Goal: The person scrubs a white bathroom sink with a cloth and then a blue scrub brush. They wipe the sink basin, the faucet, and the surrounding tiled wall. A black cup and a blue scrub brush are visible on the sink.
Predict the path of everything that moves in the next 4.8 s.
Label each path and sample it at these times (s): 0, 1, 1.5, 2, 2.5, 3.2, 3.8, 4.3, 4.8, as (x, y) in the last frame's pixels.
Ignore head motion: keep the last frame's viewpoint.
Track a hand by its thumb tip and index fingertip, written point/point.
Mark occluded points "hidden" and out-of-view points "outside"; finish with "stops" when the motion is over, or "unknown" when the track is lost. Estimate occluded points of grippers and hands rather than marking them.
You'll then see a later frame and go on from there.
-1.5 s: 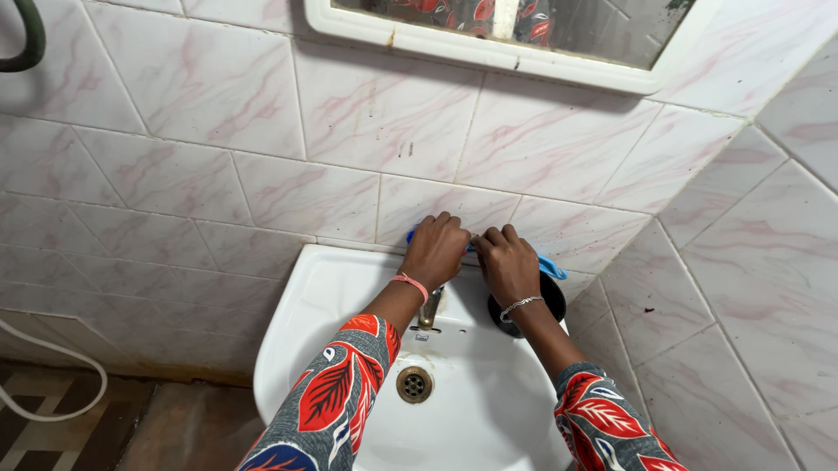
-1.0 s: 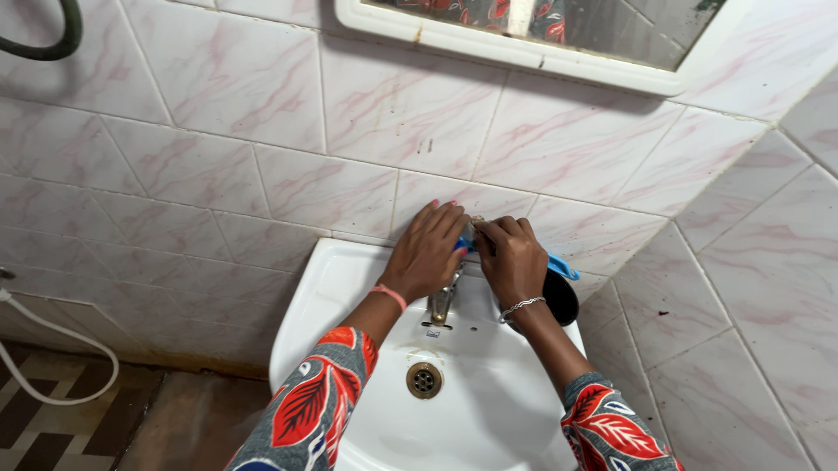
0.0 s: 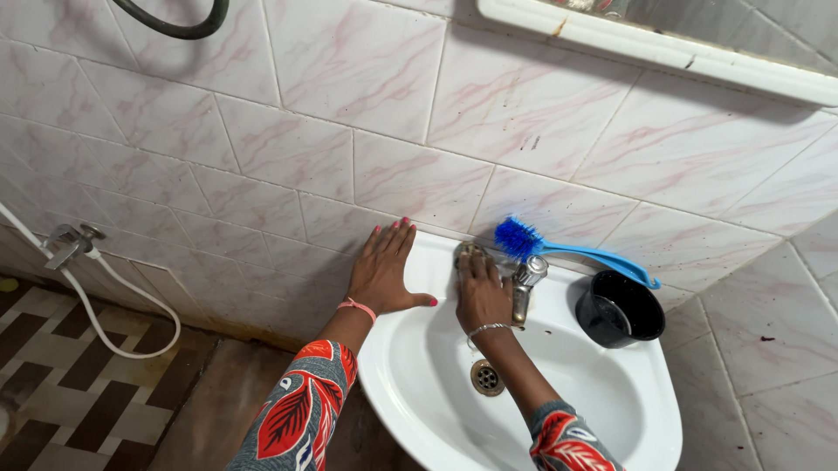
small crumpled gray-brown cloth: (467, 255) (425, 270) (426, 272) (427, 258) (433, 256) (427, 252) (457, 252) (467, 250) (424, 233)
right hand: (464, 287)/(466, 253) (422, 290)/(414, 275) (429, 289)/(430, 284) (427, 270)/(424, 257) (435, 265)/(433, 252) (422, 252)/(421, 241) (451, 255)/(454, 243) (466, 268)/(467, 243) (419, 257)/(415, 230)

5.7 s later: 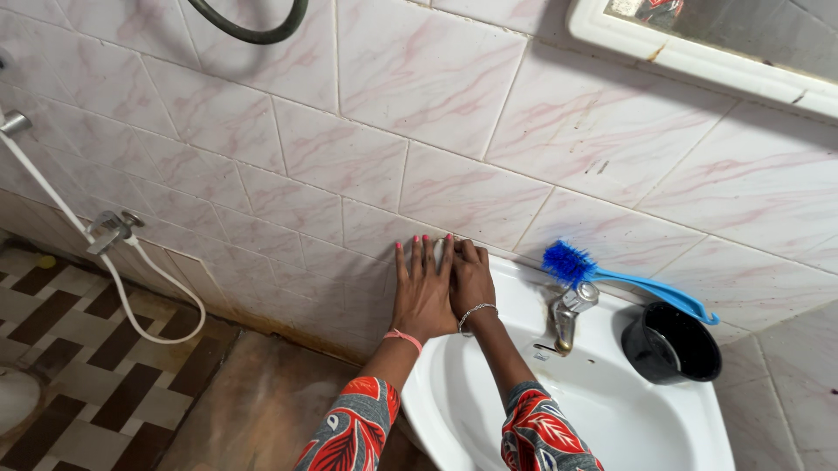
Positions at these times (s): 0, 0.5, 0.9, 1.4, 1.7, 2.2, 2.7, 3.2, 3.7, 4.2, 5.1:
small crumpled gray-brown cloth: (458, 251) (462, 291) (455, 281) (482, 272) (470, 272) (460, 277) (463, 271) (459, 269) (462, 276) (456, 286) (441, 304)
left hand: (473, 319)/(444, 232) (467, 326)/(447, 234) (466, 327)/(444, 234) (463, 314)/(444, 232) (469, 323)/(442, 235) (457, 312)/(448, 233) (467, 326)/(450, 241) (467, 320)/(449, 239) (461, 328)/(456, 246) (453, 278)/(443, 243) (442, 285)/(424, 251)
right hand: (450, 273)/(443, 254) (475, 321)/(449, 297) (464, 304)/(442, 282) (472, 298)/(469, 266) (470, 306)/(464, 270) (460, 298)/(457, 272) (469, 293)/(454, 267) (458, 287)/(444, 269) (460, 302)/(444, 280) (458, 299)/(442, 278) (460, 323)/(427, 309)

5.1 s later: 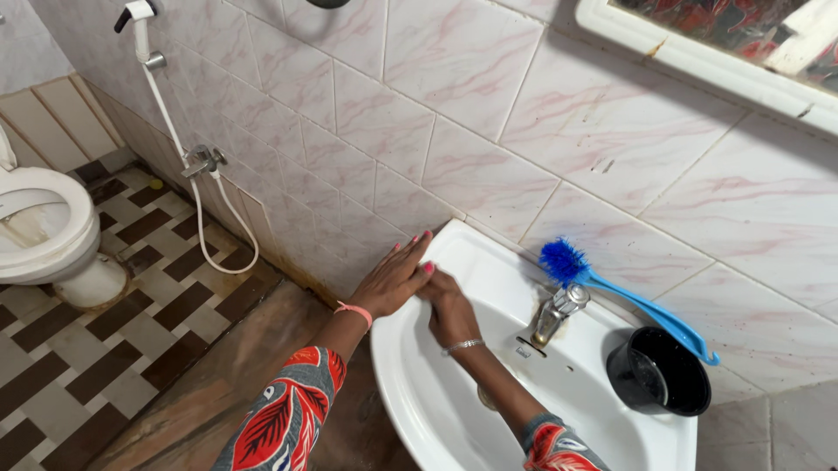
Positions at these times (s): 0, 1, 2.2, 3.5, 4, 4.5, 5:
small crumpled gray-brown cloth: (427, 285) (445, 276) (449, 319) (455, 398) (439, 404) (484, 460) (470, 437)
left hand: (430, 267)/(425, 234) (451, 289)/(444, 243) (430, 337)/(459, 256) (446, 361)/(431, 347) (447, 358)/(459, 337) (441, 377)/(441, 357) (423, 381)/(443, 357)
right hand: (440, 308)/(412, 286) (474, 302)/(446, 274) (472, 348)/(445, 322) (447, 419)/(451, 395) (446, 393)/(454, 379) outside/(467, 450) (480, 466)/(464, 407)

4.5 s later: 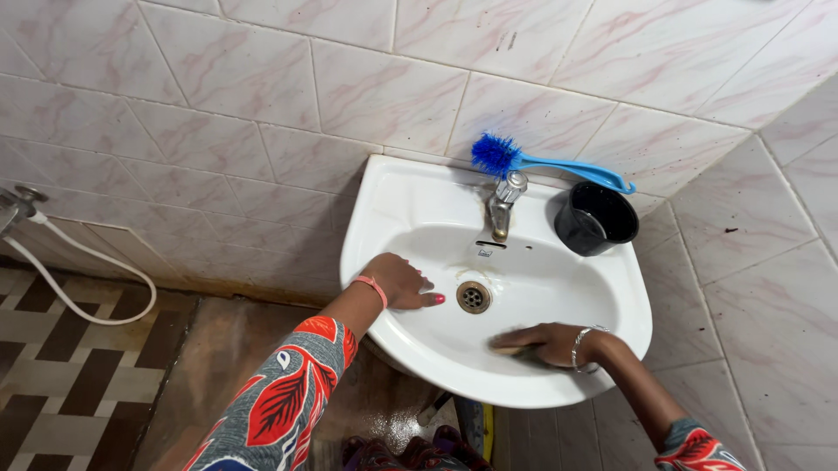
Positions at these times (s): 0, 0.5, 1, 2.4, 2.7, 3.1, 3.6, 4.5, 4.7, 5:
small crumpled gray-brown cloth: (508, 347) (488, 335) (440, 300) (449, 315) (556, 299) (469, 333) (436, 205) (430, 185) (411, 176) (452, 185)
left hand: (441, 301)/(428, 286) (422, 314)/(427, 286) (421, 312)/(435, 270) (429, 316)/(432, 273) (430, 318)/(431, 277) (431, 276)/(439, 267) (414, 256)/(395, 169) (415, 246)/(393, 165) stops
right hand: (535, 362)/(490, 347) (507, 352)/(471, 316) (449, 317)/(431, 283) (466, 341)/(434, 308) (577, 339)/(554, 325) (469, 342)/(457, 334) (448, 242)/(426, 200) (436, 215)/(418, 183) (409, 212)/(390, 181) (459, 209)/(462, 177)

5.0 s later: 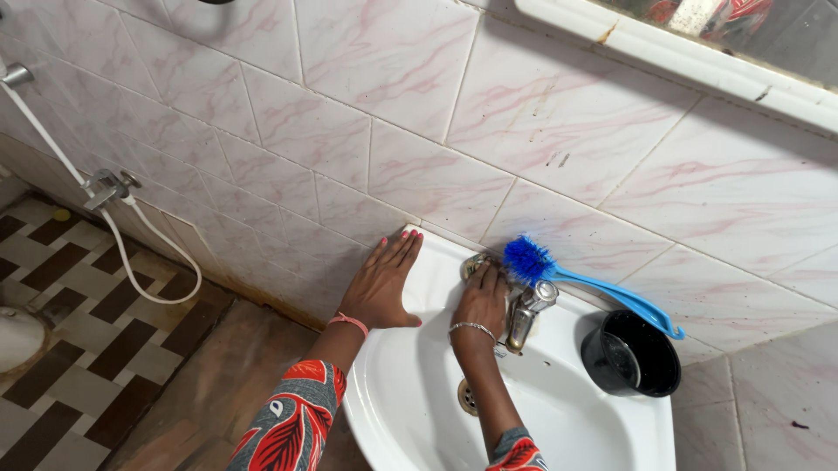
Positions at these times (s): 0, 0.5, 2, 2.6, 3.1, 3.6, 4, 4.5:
small crumpled gray-brown cloth: (479, 268) (474, 267) (430, 261) (437, 262) (436, 271) (438, 282) (476, 280) (483, 283)
right hand: (480, 295)/(491, 263) (470, 292)/(480, 259) (448, 295)/(414, 271) (444, 291)/(415, 262) (440, 298)/(413, 266) (453, 315)/(417, 293) (455, 301)/(463, 273) (461, 305)/(472, 275)

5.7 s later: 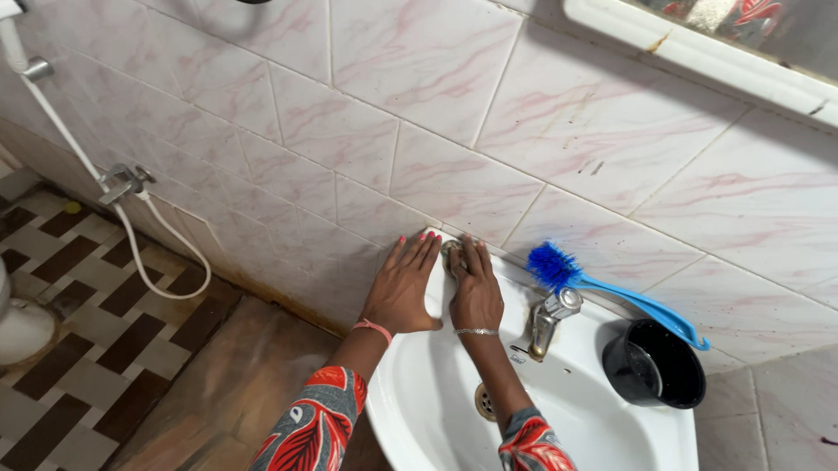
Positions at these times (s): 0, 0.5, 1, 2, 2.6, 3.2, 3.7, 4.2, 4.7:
small crumpled gray-brown cloth: (454, 255) (458, 254) (487, 271) (451, 255) (445, 248) (417, 307) (441, 279) (481, 284) (466, 289)
left hand: (437, 324)/(434, 237) (443, 317)/(435, 231) (437, 326)/(433, 234) (435, 324)/(431, 235) (449, 317)/(422, 228) (438, 280)/(438, 246) (439, 270)/(424, 231) (468, 300)/(459, 255) (436, 318)/(452, 253)
right hand: (468, 283)/(450, 249) (444, 277)/(447, 246) (483, 299)/(478, 265) (454, 279)/(448, 243) (434, 273)/(426, 250) (441, 330)/(401, 312) (447, 297)/(428, 284) (495, 315)/(482, 285) (444, 323)/(442, 287)

